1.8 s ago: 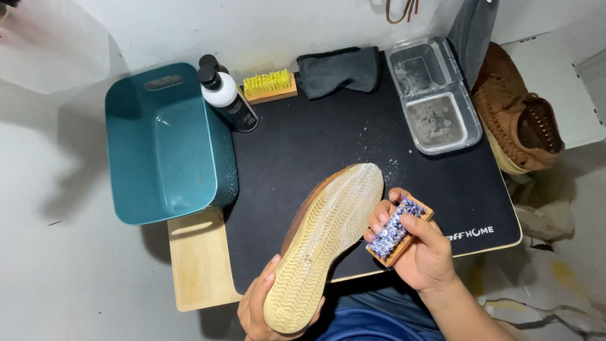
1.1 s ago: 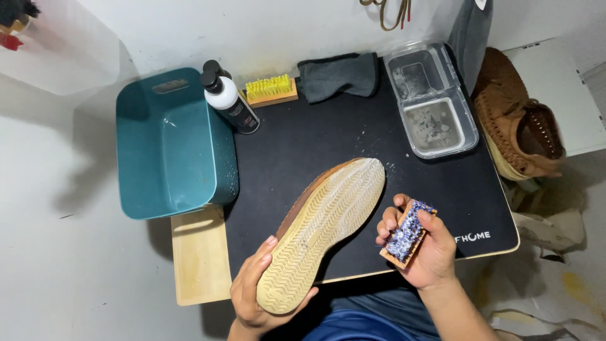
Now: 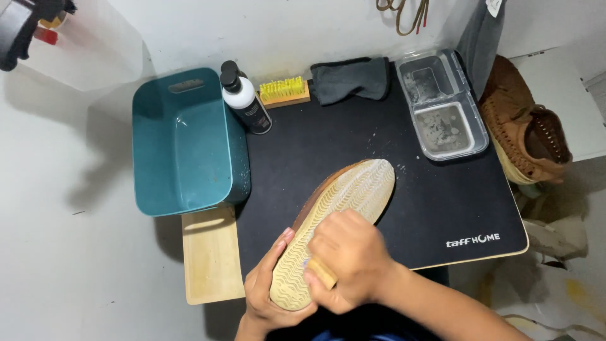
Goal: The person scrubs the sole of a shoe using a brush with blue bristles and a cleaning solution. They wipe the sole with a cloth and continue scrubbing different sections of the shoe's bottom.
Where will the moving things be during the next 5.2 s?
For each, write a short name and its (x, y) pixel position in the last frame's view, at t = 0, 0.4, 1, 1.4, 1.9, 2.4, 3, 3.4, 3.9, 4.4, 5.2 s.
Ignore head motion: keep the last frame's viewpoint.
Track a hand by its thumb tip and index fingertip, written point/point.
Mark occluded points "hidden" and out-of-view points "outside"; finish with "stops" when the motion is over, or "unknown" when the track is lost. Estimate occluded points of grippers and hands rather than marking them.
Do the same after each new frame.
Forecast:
wooden brush with blue bristles: (331, 258) (352, 202) (396, 174) (422, 189) (415, 188) (393, 183) (344, 178) (322, 236) (326, 211) (334, 192) (313, 257)
left hand: (319, 292)/(281, 243) (327, 285)/(285, 242) (324, 287)/(285, 241) (328, 285)/(286, 238) (326, 288)/(286, 242) (322, 289)/(283, 244) (321, 286)/(283, 246) (321, 284)/(283, 244) (322, 284)/(281, 241) (322, 285)/(280, 241) (321, 292)/(262, 242)
right hand: (304, 272)/(318, 257) (324, 209)/(344, 200) (389, 166)/(382, 173) (452, 165)/(421, 173) (408, 187)/(407, 162) (442, 174)/(392, 167) (316, 191)/(332, 178) (302, 267)/(315, 247) (306, 237)/(321, 219) (310, 215)/(323, 197) (301, 293)/(308, 268)

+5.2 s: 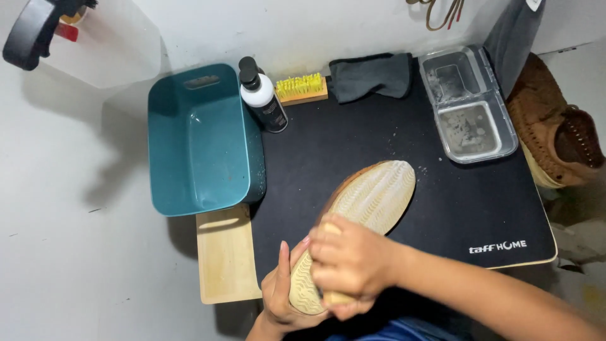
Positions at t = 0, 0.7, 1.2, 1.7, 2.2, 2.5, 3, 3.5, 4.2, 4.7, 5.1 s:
wooden brush with blue bristles: (335, 265) (355, 222) (344, 263) (344, 284) (348, 283) (384, 207) (384, 214) (362, 239) (379, 221) (385, 209) (371, 241)
left hand: (341, 300)/(281, 247) (344, 289)/(286, 243) (342, 298)/(284, 243) (335, 306)/(287, 242) (343, 297)/(291, 243) (343, 287)/(293, 240) (345, 286)/(297, 242) stops
right hand: (324, 304)/(330, 276) (326, 242)/(345, 225) (324, 283)/(337, 270) (324, 313)/(340, 292) (330, 306)/(345, 291) (353, 215)/(376, 210) (354, 229)/(379, 220) (332, 259)/(352, 240) (354, 236)/(370, 225) (358, 227)/(376, 211) (351, 249)/(364, 245)

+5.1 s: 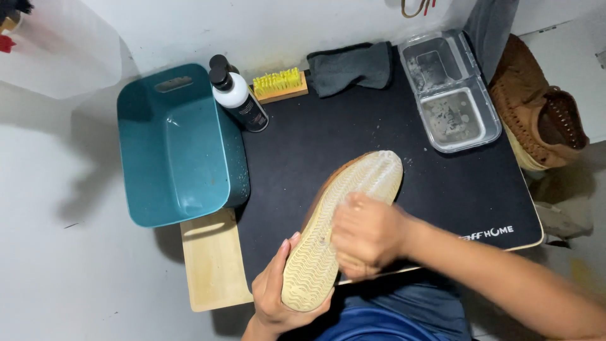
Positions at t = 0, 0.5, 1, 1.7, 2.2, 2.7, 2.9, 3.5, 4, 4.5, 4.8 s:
wooden brush with blue bristles: (357, 239) (372, 212) (377, 206) (350, 237) (344, 248) (331, 282) (357, 224) (375, 171) (360, 180) (382, 185) (454, 209)
left hand: (332, 282)/(283, 244) (333, 283)/(282, 245) (334, 281)/(283, 244) (331, 283)/(284, 246) (334, 291)/(285, 249) (317, 287)/(285, 250) (334, 284)/(285, 246) (338, 286)/(288, 247) (337, 285)/(285, 247) (339, 286)/(288, 250) (334, 295)/(280, 243)
right hand: (337, 249)/(350, 243) (346, 234)/(362, 218) (352, 222)/(369, 209) (320, 252)/(341, 239) (312, 266)/(334, 251) (308, 308)/(323, 286) (335, 244)/(350, 230) (348, 181)/(372, 176) (336, 190)/(356, 185) (352, 192)/(373, 186) (466, 195)/(443, 207)

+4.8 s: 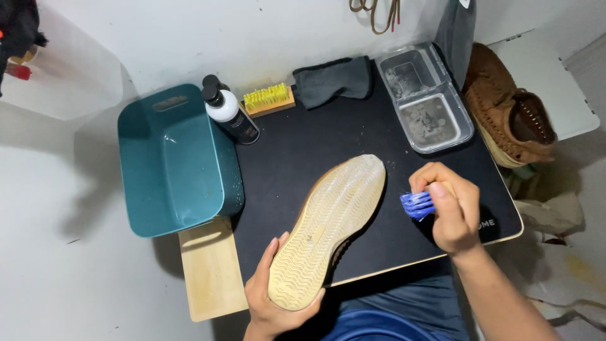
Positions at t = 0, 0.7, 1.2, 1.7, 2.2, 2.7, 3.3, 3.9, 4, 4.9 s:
brown shoe with cream sole: (324, 227) (328, 242) (325, 247) (327, 256) (321, 251) (301, 240) (294, 234) (295, 238) (297, 236) (305, 237)
wooden brush with blue bristles: (426, 199) (461, 217) (459, 224) (463, 234) (456, 232) (432, 200) (279, 201) (281, 203) (282, 241) (304, 221)
left hand: (325, 289)/(272, 242) (302, 308)/(262, 229) (288, 285)/(249, 228) (295, 295)/(254, 236) (288, 289)/(251, 232) (281, 279)/(244, 221) (277, 271)/(244, 216) (278, 274)/(250, 223) (279, 274)/(251, 224) (287, 274)/(255, 222)
right hand: (434, 185)/(418, 198) (506, 189)/(461, 212) (504, 194)/(461, 217) (510, 207)/(464, 227) (500, 214)/(456, 216) (439, 194)/(435, 175) (289, 179)/(275, 202) (275, 227)/(277, 210) (277, 279)/(272, 258) (290, 251)/(296, 228)

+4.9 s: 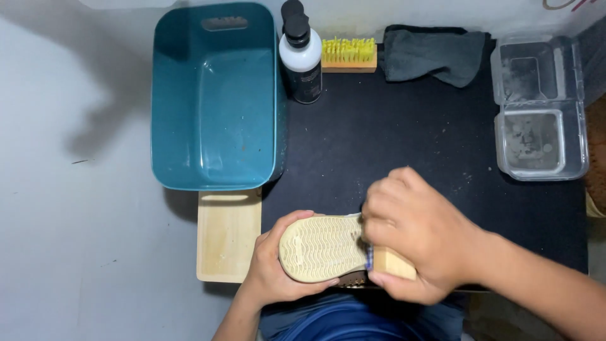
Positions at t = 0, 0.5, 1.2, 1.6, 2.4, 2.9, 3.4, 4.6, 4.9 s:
brown shoe with cream sole: (369, 248) (385, 244) (389, 248) (393, 248) (393, 247) (394, 245) (395, 246) (393, 253) (390, 253)
wooden brush with blue bristles: (391, 242) (419, 265) (428, 264) (435, 284) (450, 219) (432, 244) (422, 293) (424, 208) (415, 262)
left hand: (336, 284)/(310, 212) (346, 282)/(317, 213) (351, 285)/(322, 216) (352, 287)/(323, 218) (352, 286)/(326, 221) stops
right hand: (370, 277)/(373, 244) (400, 309)/(411, 282) (429, 306)/(404, 259) (421, 327)/(410, 261) (431, 257)/(432, 204) (418, 282)/(420, 233) outside/(397, 279) (407, 240)/(407, 195) (413, 300)/(397, 254)

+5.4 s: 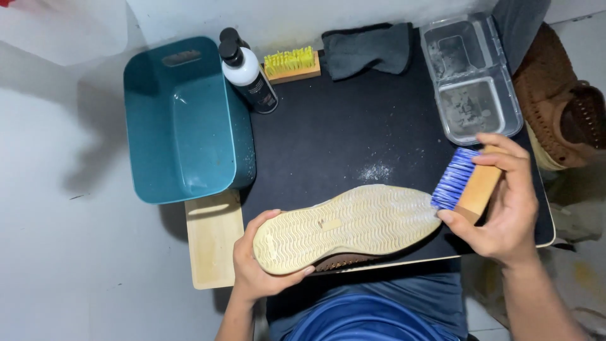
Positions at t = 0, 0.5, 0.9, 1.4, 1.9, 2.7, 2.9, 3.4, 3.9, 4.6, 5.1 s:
brown shoe with cream sole: (346, 228) (326, 212) (323, 227) (320, 230) (310, 214) (319, 222) (317, 221) (318, 224) (323, 217) stops
wooden brush with blue bristles: (471, 184) (486, 198) (482, 206) (476, 202) stops
dark grey cloth: (367, 50) (367, 50) (367, 50) (367, 50) (344, 80) (385, 135) (372, 168) (360, 167) (320, 245) (399, 198) (389, 182)
left hand: (311, 268)/(276, 211) (304, 260)/(254, 218) (302, 275)/(252, 229) (300, 278)/(251, 228) (295, 261)/(246, 215) (297, 268)/(255, 230) (298, 269)/(255, 228) (299, 271)/(256, 232) (299, 262)/(257, 227) (311, 262)/(261, 218) (312, 266)/(263, 223)
right hand: (445, 213)/(476, 161) (440, 211)/(511, 193) (456, 225)/(508, 198) (366, 99)/(357, 66) (335, 97)/(331, 69) (386, 147)/(369, 113) (347, 185)/(318, 158) (346, 187)/(317, 166) (340, 273)/(295, 254) (394, 214)/(369, 190) (404, 193)/(387, 155)

